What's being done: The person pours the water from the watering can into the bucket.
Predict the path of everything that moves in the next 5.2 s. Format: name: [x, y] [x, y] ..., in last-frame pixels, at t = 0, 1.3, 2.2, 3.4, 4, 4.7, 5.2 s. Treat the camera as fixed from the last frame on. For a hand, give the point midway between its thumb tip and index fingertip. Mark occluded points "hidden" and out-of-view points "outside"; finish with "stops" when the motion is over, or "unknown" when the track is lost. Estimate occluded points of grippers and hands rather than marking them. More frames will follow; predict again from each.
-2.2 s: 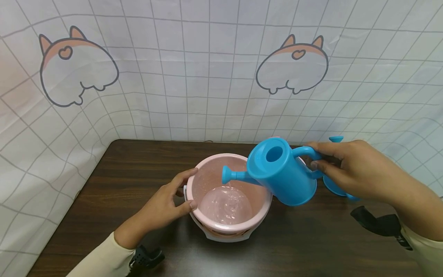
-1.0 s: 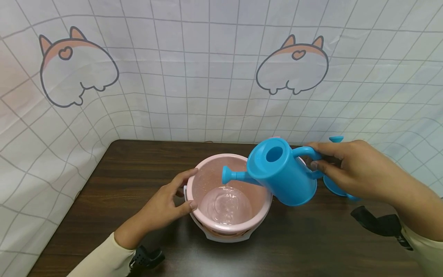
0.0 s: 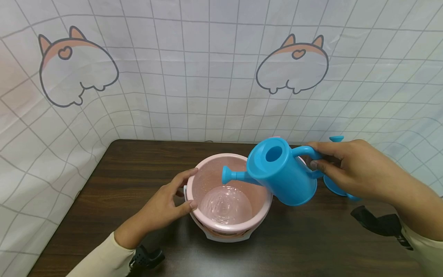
right hand: [304, 157] [300, 155] [297, 154] stops

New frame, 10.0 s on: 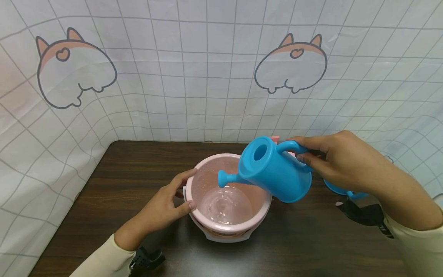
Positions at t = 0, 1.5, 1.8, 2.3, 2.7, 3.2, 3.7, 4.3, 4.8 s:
blue watering can: [274, 169] [272, 169] [270, 169] [269, 170] [268, 170] [266, 172] [265, 173] stops
right hand: [290, 150] [283, 147] [279, 147] [277, 147] [274, 148] [270, 149] [266, 151] [266, 150] [260, 150]

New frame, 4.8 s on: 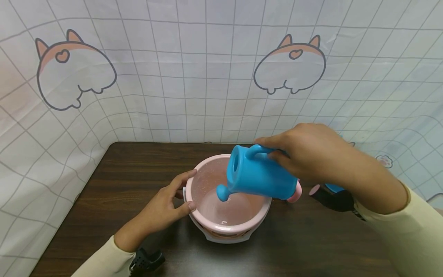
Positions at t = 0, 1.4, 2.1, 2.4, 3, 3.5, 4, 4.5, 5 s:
blue watering can: [261, 173] [257, 176] [278, 169] [288, 171] [318, 157] [331, 151] [335, 151] [332, 156] [324, 163]
right hand: [259, 150] [252, 152] [300, 154] [318, 159] [346, 162] [355, 161] [354, 164] [348, 170] [334, 177]

